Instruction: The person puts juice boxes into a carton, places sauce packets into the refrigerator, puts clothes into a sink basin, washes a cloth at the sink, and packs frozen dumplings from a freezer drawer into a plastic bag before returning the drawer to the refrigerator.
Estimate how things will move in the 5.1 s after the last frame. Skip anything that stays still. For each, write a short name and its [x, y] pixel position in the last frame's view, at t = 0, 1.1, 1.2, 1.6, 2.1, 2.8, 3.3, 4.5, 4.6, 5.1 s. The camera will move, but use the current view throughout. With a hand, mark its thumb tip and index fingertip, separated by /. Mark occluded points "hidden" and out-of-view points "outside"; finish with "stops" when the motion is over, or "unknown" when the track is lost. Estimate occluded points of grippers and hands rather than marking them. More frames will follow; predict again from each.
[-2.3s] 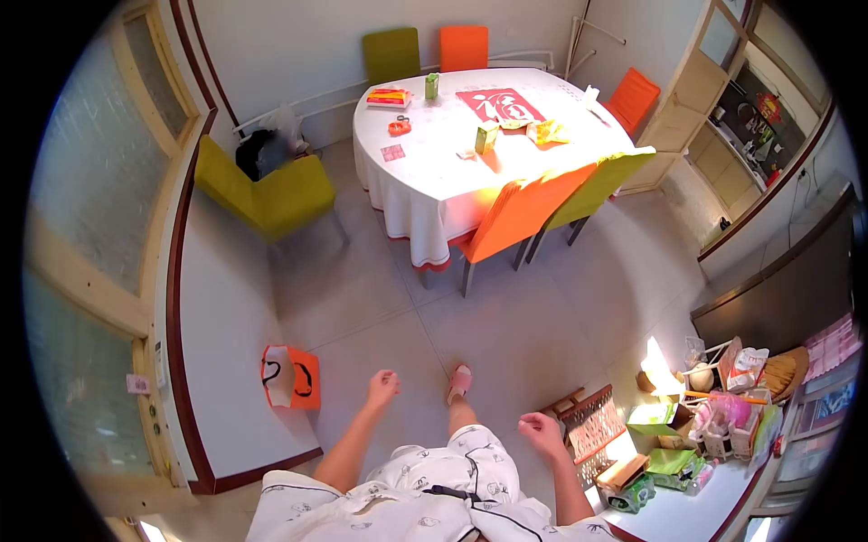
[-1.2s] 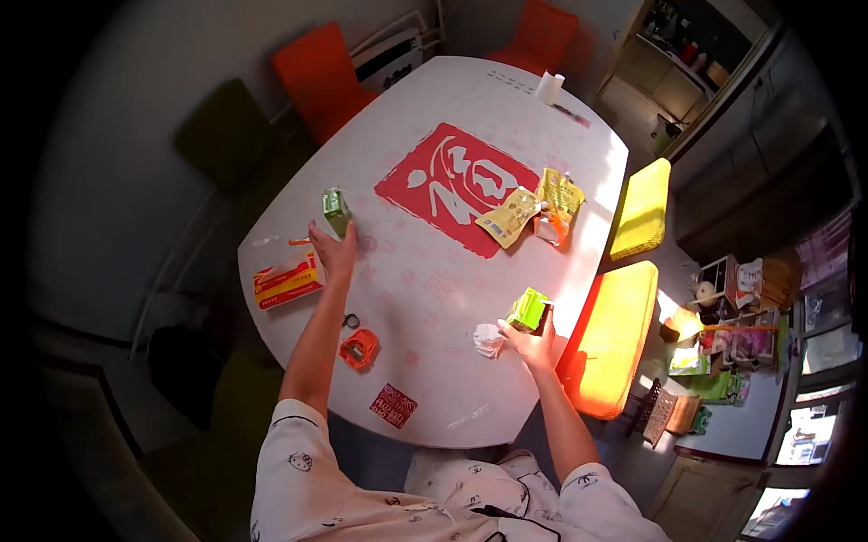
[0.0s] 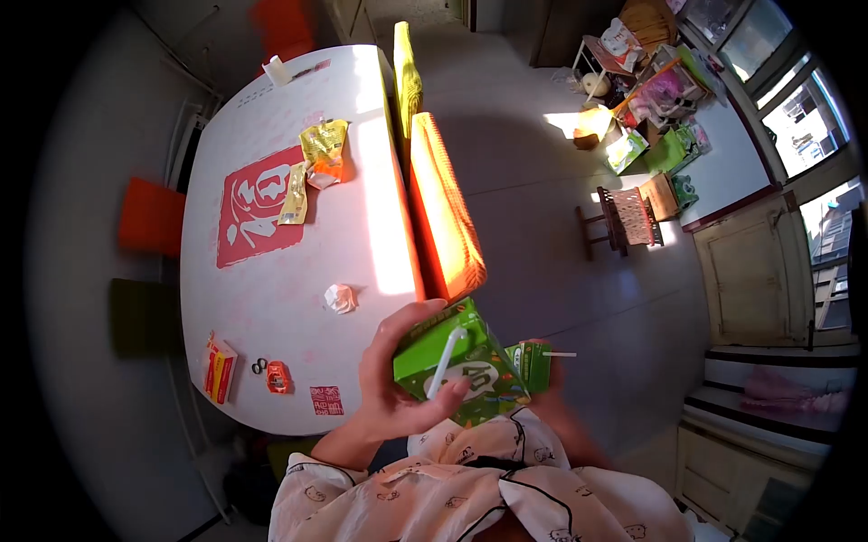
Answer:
green juice box with straw: [529, 366] [689, 142] [691, 139] [708, 82] [720, 76] [668, 105] hidden [647, 142] [641, 142] [630, 145]
green juice box with straw: [458, 363] [697, 47] [697, 45] [710, 34] [720, 51] [672, 100] [649, 117] [650, 134] [644, 135] [634, 136]
open green cardboard carton: [625, 148] [625, 148] [625, 148] [625, 148] [625, 148] [625, 146] hidden [625, 166] stops
left hand: [466, 377]/[429, 305] [700, 38]/[704, 33] [699, 37]/[703, 35] [709, 22]/[714, 29] [716, 48]/[722, 54] [671, 102]/[671, 98] [647, 107]/[645, 110] [651, 132]/[645, 134] [646, 132]/[639, 134] [634, 132]/[629, 138]
right hand: [502, 394]/[524, 348] [674, 135]/[693, 141] [678, 130]/[694, 141] [708, 78]/[711, 84] [717, 73]/[715, 73] [638, 137]/[639, 147] unknown

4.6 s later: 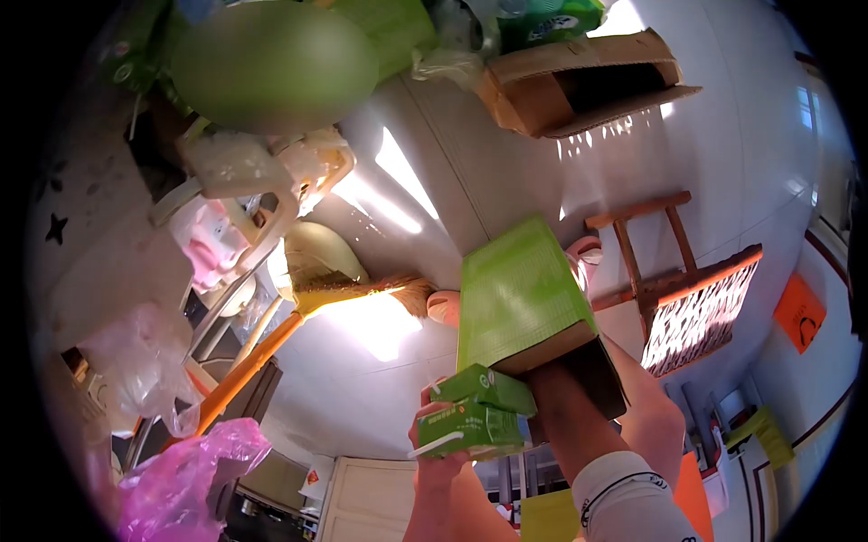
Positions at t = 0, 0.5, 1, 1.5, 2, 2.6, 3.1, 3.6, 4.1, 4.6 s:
green juice box with straw: [488, 389] [523, 414] [530, 390] [554, 403] [540, 383] [531, 423] [555, 416] hidden hidden hidden
green juice box with straw: [471, 431] [506, 451] [511, 429] [527, 431] [514, 416] [501, 455] [532, 440] hidden hidden hidden
open green cardboard carton: [533, 312] [551, 304] [535, 307] [540, 319] [536, 316] [535, 340] [535, 340] [535, 340] [535, 340] [535, 360]
green and white drink box: hidden hidden hidden hidden hidden hidden [653, 436] [597, 518] [148, 433] hidden
left hand: [465, 449]/[446, 402] [503, 472]/[493, 426] [508, 451]/[503, 398] [519, 449]/[514, 403] [506, 433]/[509, 386] [496, 470]/[471, 422] [551, 437]/[519, 442] [564, 521]/[509, 484] [168, 440]/[175, 418] [90, 294]/[81, 297]
right hand: [495, 298]/[525, 266] [508, 326]/[538, 292] [520, 345]/[552, 310] [525, 354]/[557, 319] [516, 359]/[551, 326] [530, 406]/[570, 366] [638, 450]/[684, 392] [591, 526]/[621, 466] [529, 501]/[524, 467] [598, 447]/[613, 417]

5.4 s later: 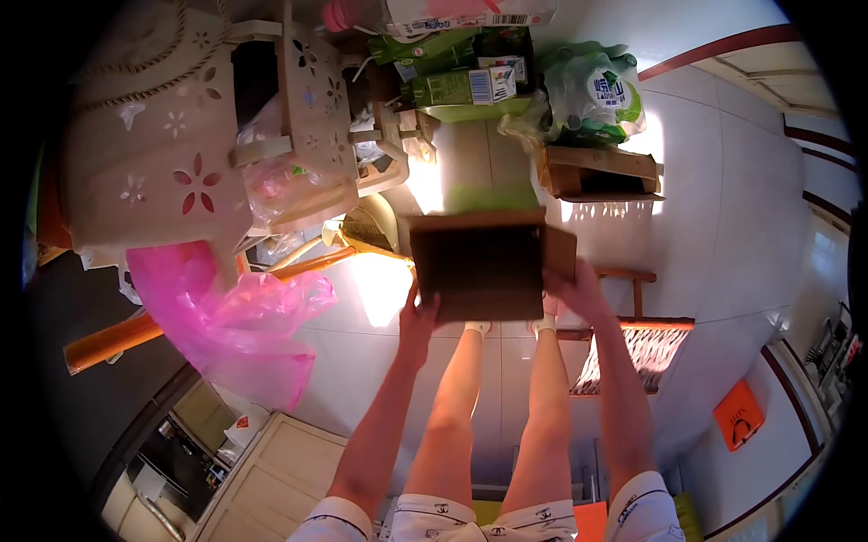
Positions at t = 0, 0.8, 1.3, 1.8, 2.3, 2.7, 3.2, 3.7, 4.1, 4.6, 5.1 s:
open green cardboard carton: [486, 257] [471, 181] stops
plastic bottle with pink cap: [454, 11] [454, 11] outside [426, 225] [486, 139] [435, 93] stops
green juice box with straw: [461, 88] [461, 88] [461, 88] [461, 88] [461, 88] [461, 88] [500, 127] [483, 62] [483, 62] hidden hidden
green juice box with straw: [427, 49] [427, 49] [427, 49] [427, 49] [427, 49] [427, 49] [426, 30] [468, 77] [468, 77] hidden hidden
green juice box with straw: hidden [502, 34] [502, 34] [502, 34] [502, 34] [502, 34] [502, 34] [502, 34] [498, 32] [489, 170] [500, 135]
green juice box with straw: hidden hidden hidden [403, 8] [403, 8] [403, 8] [403, 8] [403, 8] [413, 25] [420, 26] [382, 45]
left hand: [438, 295]/[423, 279] [413, 205]/[391, 208] [401, 232]/[384, 210] [414, 261]/[360, 218] [490, 169]/[441, 149] [469, 151]/[434, 140] [424, 54]/[377, 45] [465, 187]/[438, 144] [440, 48]/[370, 36] [458, 40]/[381, 27] [413, 57]/[344, 65]
right hand: [545, 275]/[549, 275] [532, 137]/[589, 91] outside [478, 259]/[482, 181] [542, 197]/[544, 168] [503, 120]/[533, 62] [512, 181]/[524, 120] [517, 79]/[520, 38] [519, 32]/outside [523, 181]/[519, 129] [523, 130]/[536, 85]

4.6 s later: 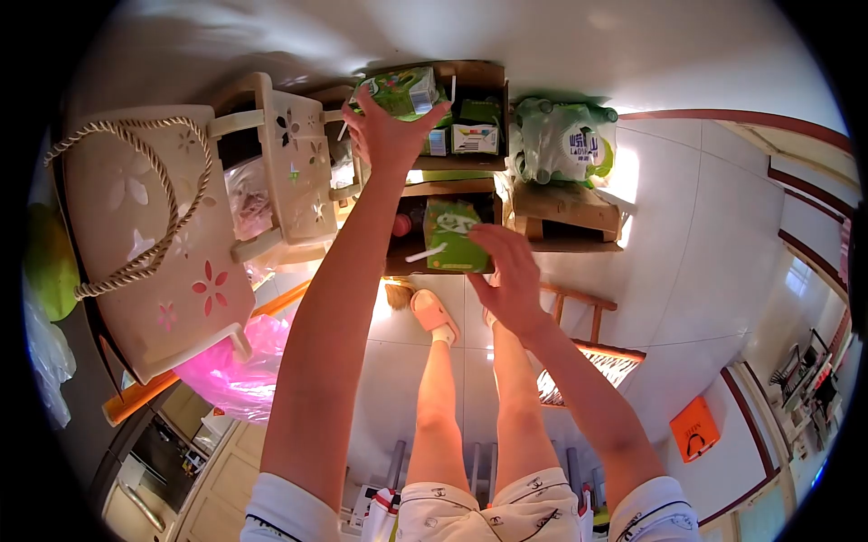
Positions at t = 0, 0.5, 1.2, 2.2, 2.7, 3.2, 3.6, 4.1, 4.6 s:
green juice box with straw: [454, 236] [467, 207] [478, 215] hidden hidden hidden hidden hidden hidden
green juice box with straw: [400, 95] [361, 127] [408, 242] hidden hidden hidden hidden hidden hidden
left hand: [437, 110]/[363, 89] [390, 144]/[326, 140] [425, 276]/[371, 254] [362, 492]/[382, 494] outside outside outside outside outside
right hand: [477, 269]/[476, 234] [480, 233]/[496, 195] [491, 241]/[480, 207] [414, 450]/[403, 443] [362, 521]/[355, 513] [322, 505]/[315, 492] outside outside outside

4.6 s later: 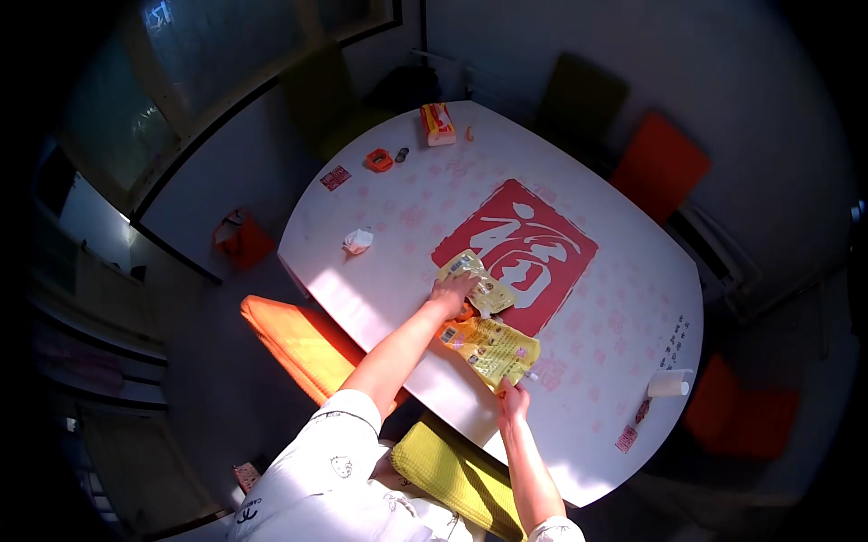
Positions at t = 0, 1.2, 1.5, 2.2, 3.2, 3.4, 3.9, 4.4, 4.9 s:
yellow and orange sauce pouches: [486, 332] outside hidden hidden hidden hidden hidden hidden hidden
left hand: [457, 311]/[477, 280] outside unknown

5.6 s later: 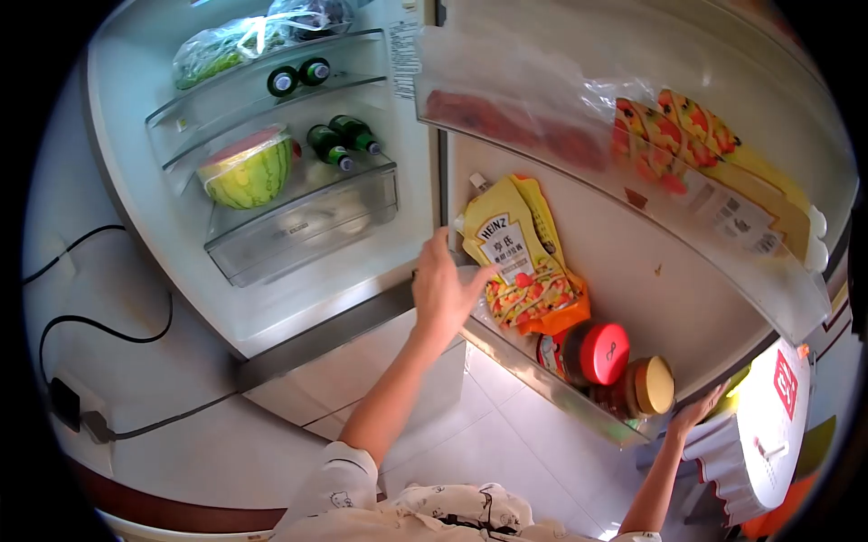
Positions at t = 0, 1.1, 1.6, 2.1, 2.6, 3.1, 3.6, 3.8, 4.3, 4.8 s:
gray refrigerator door: [637, 230] [614, 201] [669, 409] outside hidden hidden hidden hidden hidden hidden
left hand: [491, 268]/[446, 230] [483, 424]/[481, 398] outside unknown
right hand: [720, 389]/[725, 377] [696, 429]/[707, 406] [503, 538]/[546, 499] [226, 443]/[212, 421] [230, 406]/[230, 381] [396, 472]/[409, 470] outside outside outside outside

